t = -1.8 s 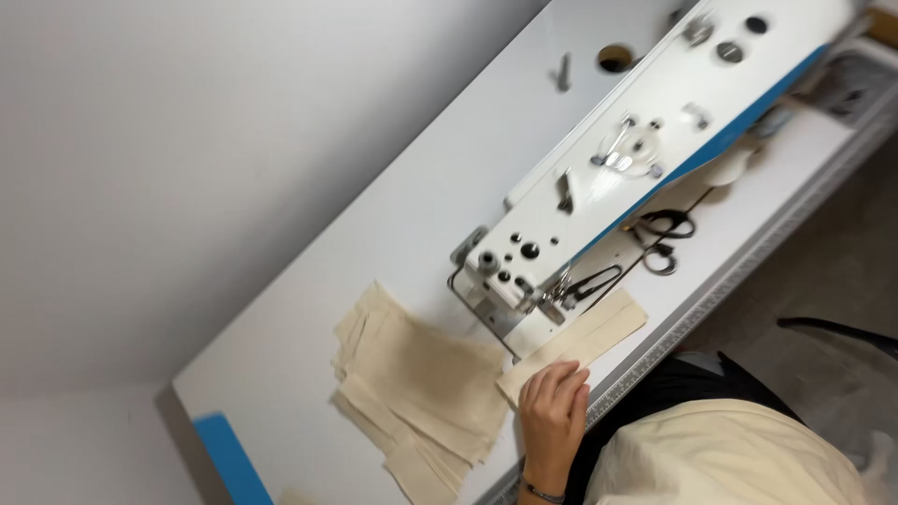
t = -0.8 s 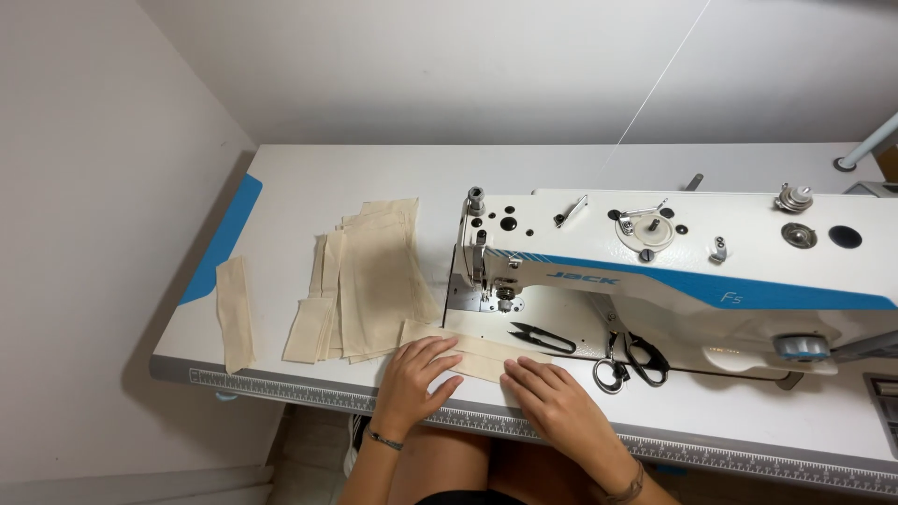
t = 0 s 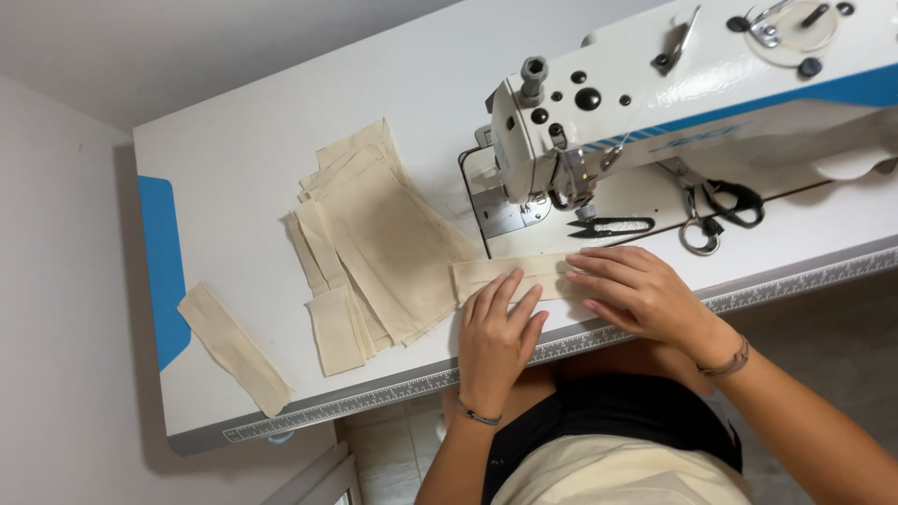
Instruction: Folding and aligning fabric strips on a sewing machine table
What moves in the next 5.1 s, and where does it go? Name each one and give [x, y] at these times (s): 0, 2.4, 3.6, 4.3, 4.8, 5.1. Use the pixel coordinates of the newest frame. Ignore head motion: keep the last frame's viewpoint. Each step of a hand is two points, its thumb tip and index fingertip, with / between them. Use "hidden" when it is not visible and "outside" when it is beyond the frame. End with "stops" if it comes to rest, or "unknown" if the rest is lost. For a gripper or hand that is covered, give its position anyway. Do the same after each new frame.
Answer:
folded beige fabric strip: [533, 276] [534, 273] [489, 334] [432, 369] [238, 372] [226, 359]
left hand: [545, 311]/[538, 288] [255, 447]/[262, 441] [503, 323]/[523, 333] [367, 313]/[392, 324] [198, 310]/[128, 317] [280, 317]/[214, 308]
right hand: [579, 301]/[566, 282] [559, 319]/[551, 299] [520, 398]/[505, 386] [493, 422]/[469, 416] [381, 344]/[374, 301] [398, 326]/[387, 316]

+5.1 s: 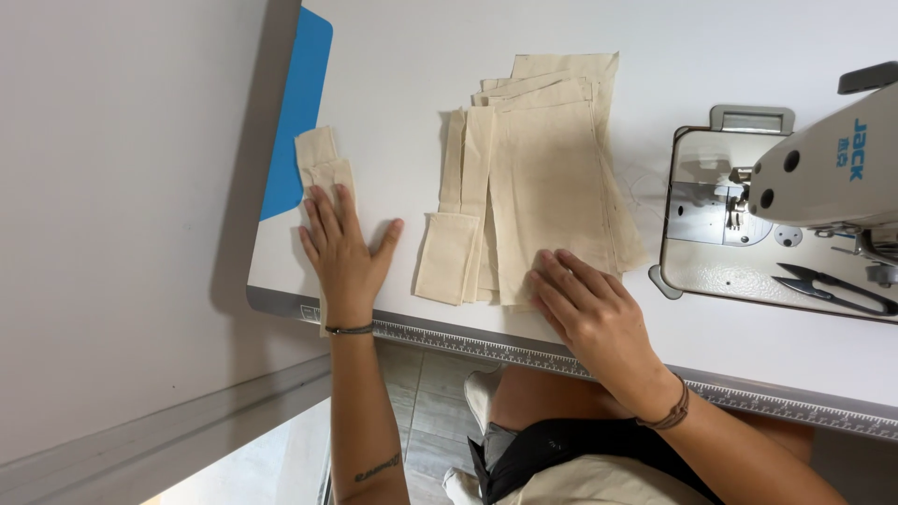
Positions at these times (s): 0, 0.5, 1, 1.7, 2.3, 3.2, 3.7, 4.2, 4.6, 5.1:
rectangular beige fabric piece: [553, 199] [565, 201] [532, 194] [532, 194] [510, 193] [639, 291] [722, 332] [742, 354] [726, 328] [725, 323]
stack of beige fabric pieces: [553, 184] [556, 188] [512, 174] [522, 179] [509, 177] stops
left hand: [402, 225]/[339, 187] [597, 307]/[593, 247] [658, 270]/[614, 202] [510, 429]/[495, 411] [529, 292]/[515, 262] [735, 401]/[731, 387] [642, 282]/[669, 257] [627, 380]/[634, 365] [626, 328]/[596, 325] [633, 333]/[599, 310]
right hand: [536, 294]/[528, 278] [730, 292]/[736, 276] outside [590, 283]/[599, 218] [580, 450]/[559, 425] [706, 345]/[689, 318] [860, 333]/[864, 306] [810, 408]/[800, 395] [804, 360]/[838, 372] [797, 349]/[843, 369]

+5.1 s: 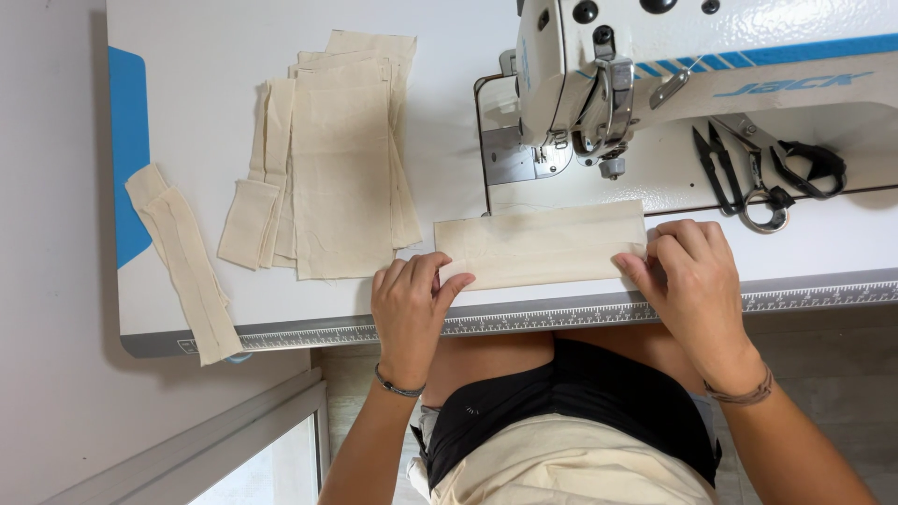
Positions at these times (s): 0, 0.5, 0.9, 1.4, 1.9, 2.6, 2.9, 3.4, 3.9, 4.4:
rectangular beige fabric piece: [540, 247] [538, 245] [542, 252] [545, 251] [545, 249] [542, 260] [544, 268] [551, 277] stops
left hand: [474, 278]/[446, 266] [508, 288]/[515, 271] [501, 298]/[518, 291] [567, 358]/[541, 290] [558, 336]/[541, 286] [503, 289]/[512, 280] [488, 288]/[466, 277] [485, 305]/[464, 277] [479, 293]/[481, 267] [462, 276]/[478, 284]
right hand: [620, 254]/[656, 261] [629, 257]/[649, 254] [629, 267]/[639, 259] [633, 255]/[637, 249] [538, 333]/[538, 284] [612, 266]/[617, 255] [611, 276]/[615, 210] [623, 286]/[608, 236] [620, 272]/[614, 258] [626, 258]/[612, 256]

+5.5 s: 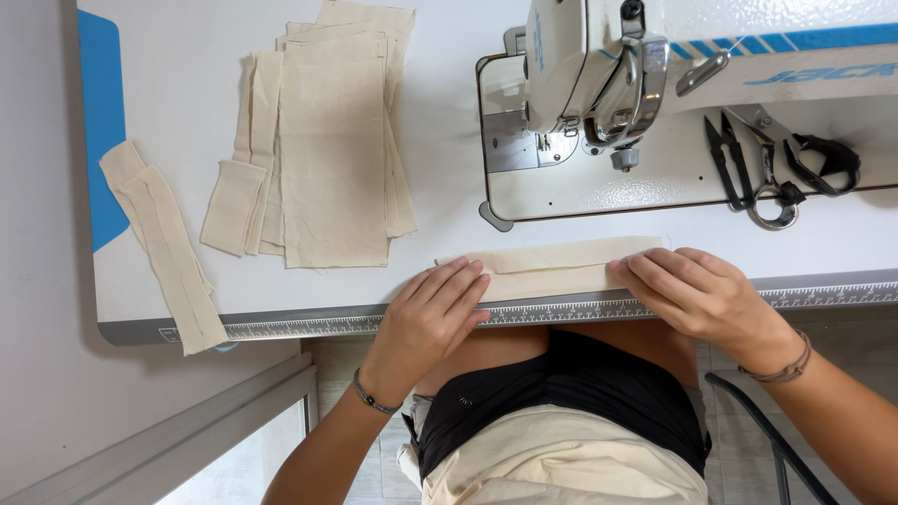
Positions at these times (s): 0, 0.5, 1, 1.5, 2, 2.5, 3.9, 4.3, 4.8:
rectangular beige fabric piece: [550, 271] [545, 252] [540, 234] [538, 230] [547, 239] [549, 236] [551, 251] [556, 272] [550, 279]
left hand: [491, 307]/[487, 278] [504, 297]/[488, 292] [479, 275]/[460, 270] [446, 267]/[494, 230] [569, 335]/[550, 276] [547, 323]/[517, 264] [483, 269]/[472, 268] [481, 291]/[470, 264] [424, 263]/[469, 264]
right hand: [625, 270]/[615, 264] [610, 285]/[614, 268] [623, 259]/[618, 240] [619, 240]/[643, 224] [591, 286]/[600, 267] [551, 316]/[563, 260] [634, 236]/[644, 227] [632, 273]/[618, 222] [631, 261]/[641, 261]

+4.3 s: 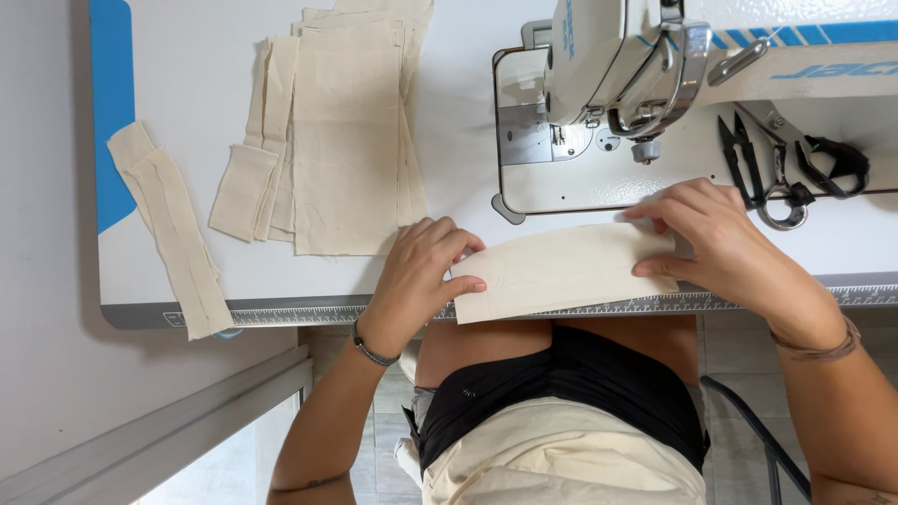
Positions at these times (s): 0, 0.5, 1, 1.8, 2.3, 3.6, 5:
rectangular beige fabric piece: [563, 269] [557, 276] [560, 267] [559, 264] [557, 261] [560, 263] [542, 261]
left hand: [487, 286]/[477, 259] [432, 257]/[477, 259] [481, 258]/[487, 276] [459, 252]/[478, 250] [495, 281]/[476, 246] [476, 265]/[505, 263] [578, 258]/[568, 198]
right hand: [638, 272]/[625, 221] [638, 260]/[648, 260] [640, 246]/[630, 243] [640, 242]/[631, 241] [638, 239]/[631, 234] [646, 246]/[632, 239] [550, 355]/[544, 347]

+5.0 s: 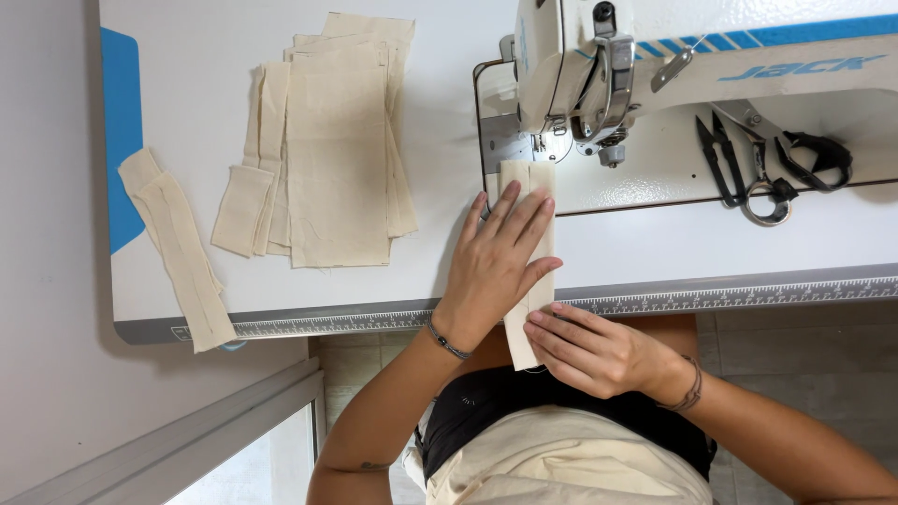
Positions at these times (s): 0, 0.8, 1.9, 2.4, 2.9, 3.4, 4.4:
rectangular beige fabric piece: [529, 265] [529, 258] [527, 240] stops
left hand: [566, 260]/[553, 202] [565, 249]/[553, 192] [562, 228]/[552, 172] [563, 226]/[551, 171] stops
right hand: [537, 357]/[532, 349] [552, 204]/[541, 175] [552, 199]/[536, 151] [554, 201]/[546, 160] stops

